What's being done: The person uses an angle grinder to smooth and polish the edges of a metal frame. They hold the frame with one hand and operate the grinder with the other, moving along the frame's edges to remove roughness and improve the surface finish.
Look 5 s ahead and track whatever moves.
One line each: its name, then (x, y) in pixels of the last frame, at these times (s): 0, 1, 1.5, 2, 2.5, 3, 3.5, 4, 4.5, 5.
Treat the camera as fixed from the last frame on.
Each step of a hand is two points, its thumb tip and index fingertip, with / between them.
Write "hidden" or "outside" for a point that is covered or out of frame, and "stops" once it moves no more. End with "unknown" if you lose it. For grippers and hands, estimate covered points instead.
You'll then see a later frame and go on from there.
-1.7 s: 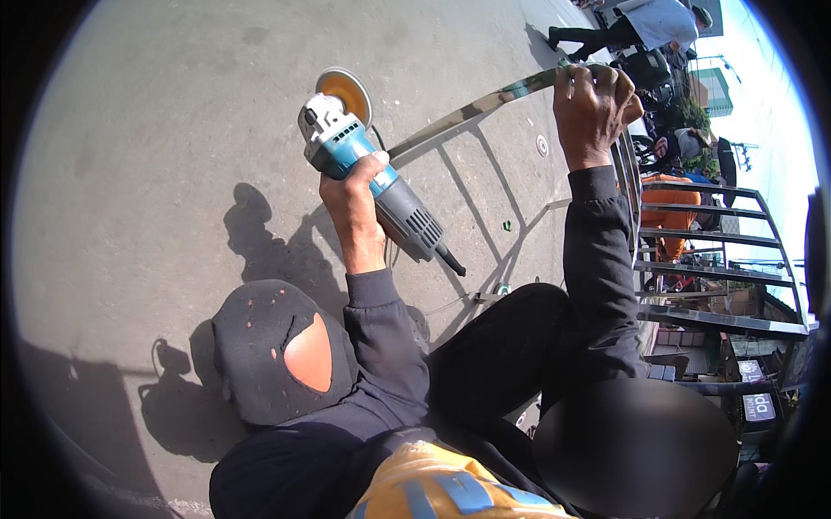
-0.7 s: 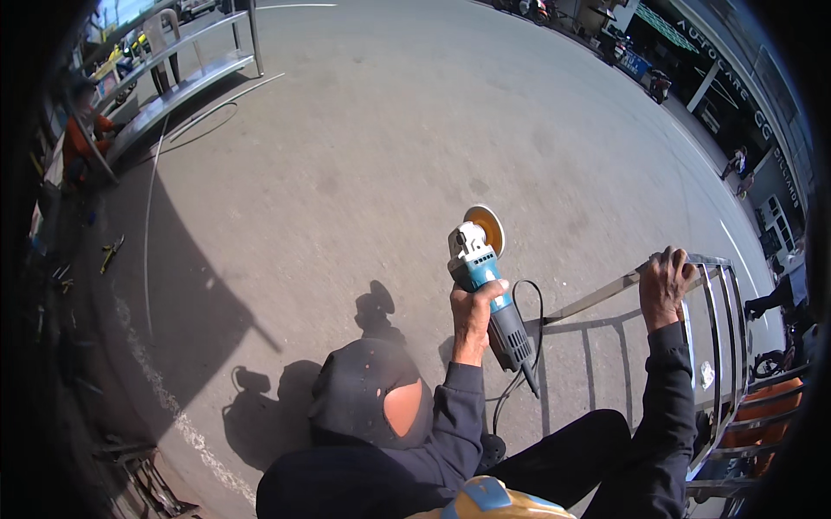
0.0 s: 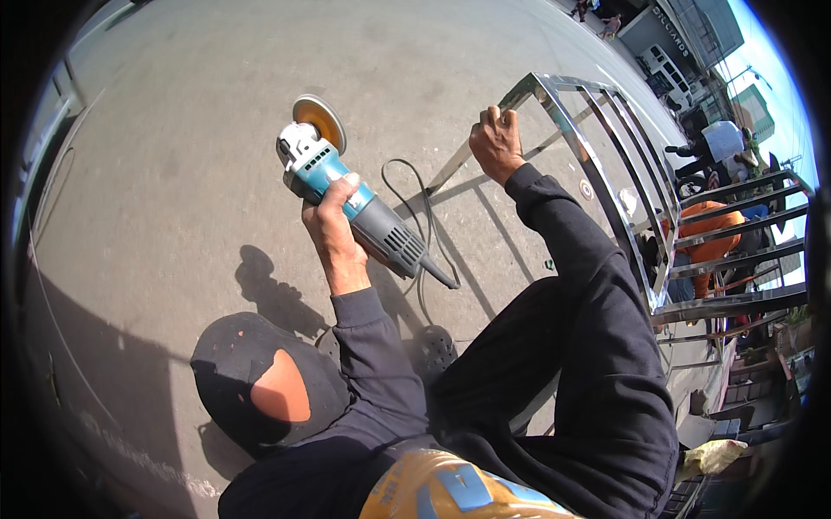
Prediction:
teal angle grinder: (340, 192) (355, 195) (424, 213) (420, 208) (439, 221) (442, 224) (470, 197) (529, 231) (586, 321) (582, 317)
small green polishing compound block: hidden (592, 167) (608, 218) (630, 278) (635, 295) (640, 317) (641, 186) (641, 270) (633, 331) (623, 372)
left hand: (344, 178)/(337, 176) (357, 180)/(351, 176) (432, 197)/(425, 195) (428, 200)/(424, 191) (433, 198)/(451, 196) (448, 215)/(455, 206) (498, 214)/(475, 182) (549, 265)/(531, 220) (589, 352)/(576, 311) (581, 348)/(572, 306)
right hand: (483, 141)/(487, 136) (591, 171)/(601, 167) (606, 234)/(616, 237) (625, 283)/(636, 286) (642, 178)/(645, 182) (630, 323)/(639, 315) (650, 195)/(637, 189) (714, 232)/(714, 230) (784, 364)/(779, 348) (626, 380)/(619, 369)

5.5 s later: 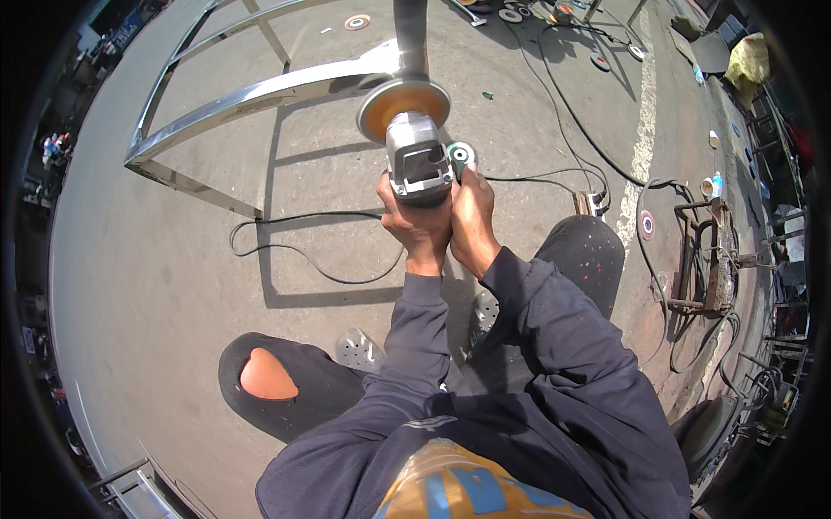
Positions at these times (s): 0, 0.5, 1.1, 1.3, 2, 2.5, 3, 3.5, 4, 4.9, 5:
teal angle grinder: (418, 162) (419, 158) (396, 158) (386, 158) (412, 153) (391, 156) (400, 153) (410, 155) (339, 156) (330, 138) (362, 120)
small green polishing compound block: (458, 169) (465, 165) (449, 161) (444, 161) (462, 160) (447, 159) (454, 157) (464, 157) (405, 154) (393, 137) (392, 136)
left hand: (450, 174)/(394, 169) (452, 175)/(399, 168) (441, 169)/(385, 168) (432, 166)/(375, 168) (449, 165)/(389, 163) (435, 163)/(374, 165) (444, 162)/(382, 162) (451, 161)/(390, 161) (380, 157)/(334, 161) (367, 145)/(316, 152) (400, 142)/(339, 143)
right hand: (472, 163)/(449, 167) (471, 160)/(448, 159) (460, 155)/(438, 158) (455, 154)/(433, 158) (472, 155)/(450, 154) (460, 155)/(434, 157) (465, 153)/(443, 154) (475, 153)/(453, 153) (415, 150)/(398, 154) (404, 134)/(383, 141) (428, 130)/(401, 136)

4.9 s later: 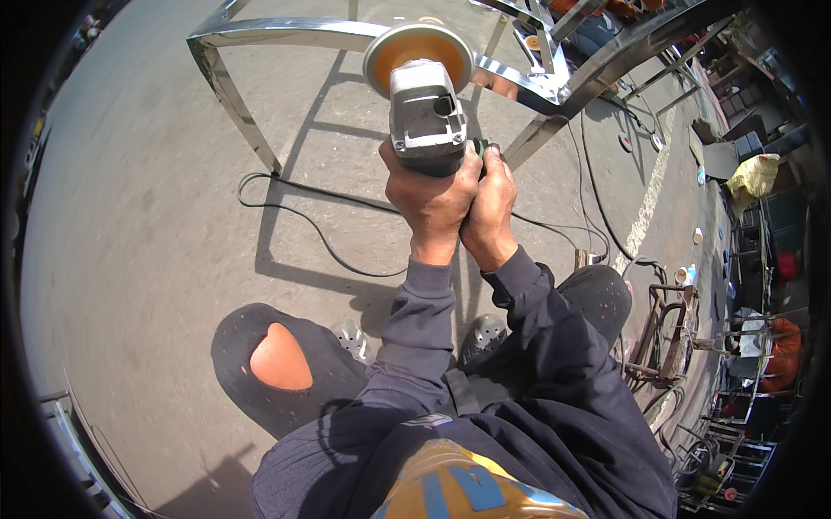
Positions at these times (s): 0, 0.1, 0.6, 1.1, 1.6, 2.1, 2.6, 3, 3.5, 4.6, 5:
teal angle grinder: (427, 122) (467, 120) (419, 120) (343, 100) (436, 118) (453, 115) (427, 125) (452, 121) (403, 130) (422, 129) (391, 123)
small green polishing compound block: (480, 148) (480, 147) (476, 141) (417, 110) (483, 137) (495, 139) (480, 145) (498, 144) (462, 153) (474, 152) (450, 140)
left hand: (472, 146)/(415, 129) (502, 157)/(444, 132) (467, 142)/(407, 127) (393, 111)/(347, 109) (469, 142)/(408, 121) (487, 148)/(422, 120) (469, 146)/(411, 131) (488, 148)/(430, 131) (452, 153)/(397, 139) (463, 154)/(409, 140) (440, 142)/(381, 132)
right hand: (494, 150)/(468, 147) (516, 156)/(488, 150) (485, 146)/(460, 142) (426, 110)/(406, 112) (493, 143)/(464, 137) (498, 146)/(470, 145) (487, 152)/(462, 147) (504, 151)/(478, 145) (476, 155)/(450, 158) (482, 159)/(456, 153) (465, 143)/(439, 142)

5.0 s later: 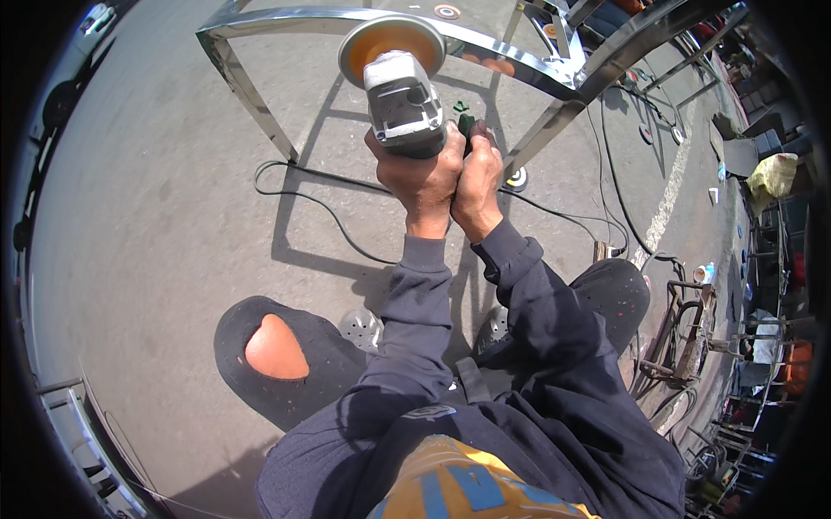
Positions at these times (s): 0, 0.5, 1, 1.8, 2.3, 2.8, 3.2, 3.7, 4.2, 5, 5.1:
teal angle grinder: (405, 109) (489, 126) (329, 83) (535, 111) (418, 84) (296, 91) (288, 87) (439, 106) (410, 91) (321, 160) (321, 161)
small green polishing compound block: (466, 126) (436, 105) (405, 86) (451, 95) (481, 102) (374, 87) (370, 85) (489, 135) (469, 116) (474, 44) (489, 53)
left hand: (455, 128)/(396, 118) (519, 152)/(462, 122) (380, 89)/(332, 89) (545, 145)/(489, 106) (466, 104)/(403, 93) (340, 92)/(299, 89) (336, 87)/(302, 79) (468, 136)/(414, 118) (443, 117)/(392, 104) (326, 147)/(298, 142) (325, 147)/(298, 143)
right hand: (481, 129)/(454, 128) (534, 145)/(508, 138) (417, 83)/(393, 86) (555, 143)/(527, 132) (492, 108)/(464, 109) (383, 83)/(368, 90) (381, 81)/(367, 89) (498, 144)/(472, 142) (479, 121)/(453, 125) (476, 55)/(478, 38) (487, 62)/(489, 45)

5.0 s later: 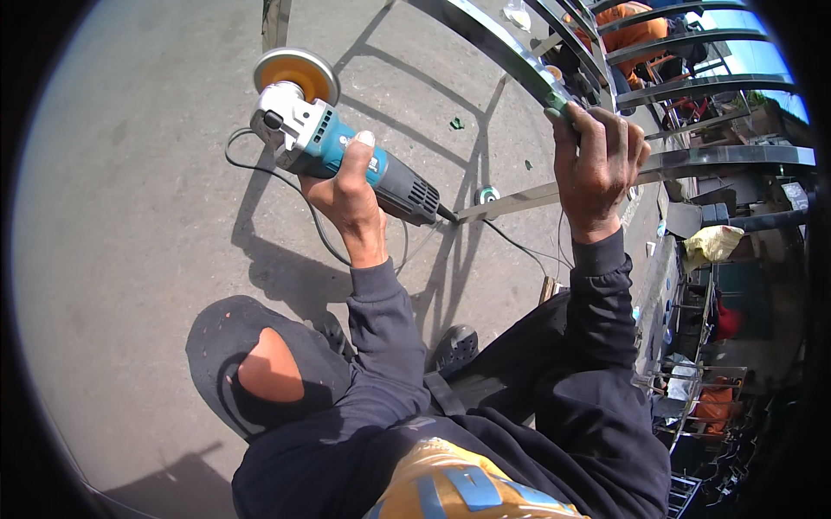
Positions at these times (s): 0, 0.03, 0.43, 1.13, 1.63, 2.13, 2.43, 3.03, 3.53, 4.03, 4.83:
teal angle grinder: (344, 153) (344, 154) (350, 156) (321, 164) (356, 126) (368, 45) (364, 43) (349, 0) (367, 42) (398, 56) (330, 17)
small green polishing compound block: (558, 104) (567, 118) (525, 79) (456, 23) outside outside (627, 54) hidden hidden hidden hidden
left hand: (361, 141)/(317, 122) (361, 141)/(317, 122) (368, 146)/(321, 123) (339, 156)/(297, 134) (405, 129)/(353, 100) (427, 57)/(366, 36) (418, 60)/(358, 39) (406, 15)/outside (426, 49)/(359, 31) (445, 71)/(386, 54) (386, 30)/(331, 16)
right hand: (553, 113)/(568, 103) (559, 123)/(575, 114) (524, 96)/(540, 91) (462, 23)/(471, 15) outside outside (630, 54)/(640, 59) (678, 94)/(690, 94) (674, 88)/(690, 91) (674, 101)/(688, 100) (674, 102)/(689, 103)

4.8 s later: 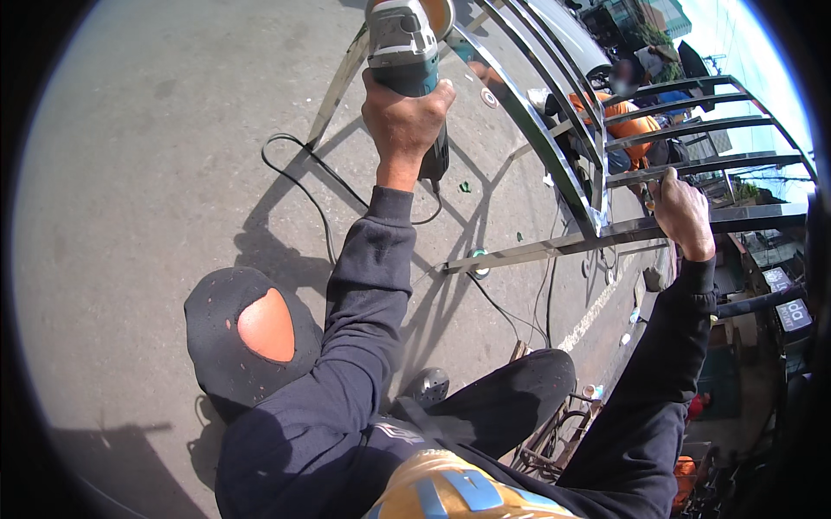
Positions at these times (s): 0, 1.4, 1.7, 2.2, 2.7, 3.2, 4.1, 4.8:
teal angle grinder: (406, 65) (496, 115) (424, 71) (393, 83) (339, 151) (344, 161) (374, 183) (493, 236)
small green polishing compound block: hidden hidden hidden hidden (449, 44) (462, 49) (583, 258) (584, 224)
left hand: (445, 90)/(407, 64) (518, 144)/(474, 107) (468, 95)/(429, 67) (435, 103)/(403, 79) (359, 146)/(326, 131) (362, 158)/(336, 145) (395, 173)/(364, 152) (515, 268)/(497, 223)
right hand: (654, 184)/(667, 185) (655, 178)/(667, 182) (653, 180)/(665, 184) (651, 170)/(662, 175) (455, 47)/(467, 41) (455, 53)/(476, 48) (580, 263)/(583, 258) (569, 237)/(582, 241)

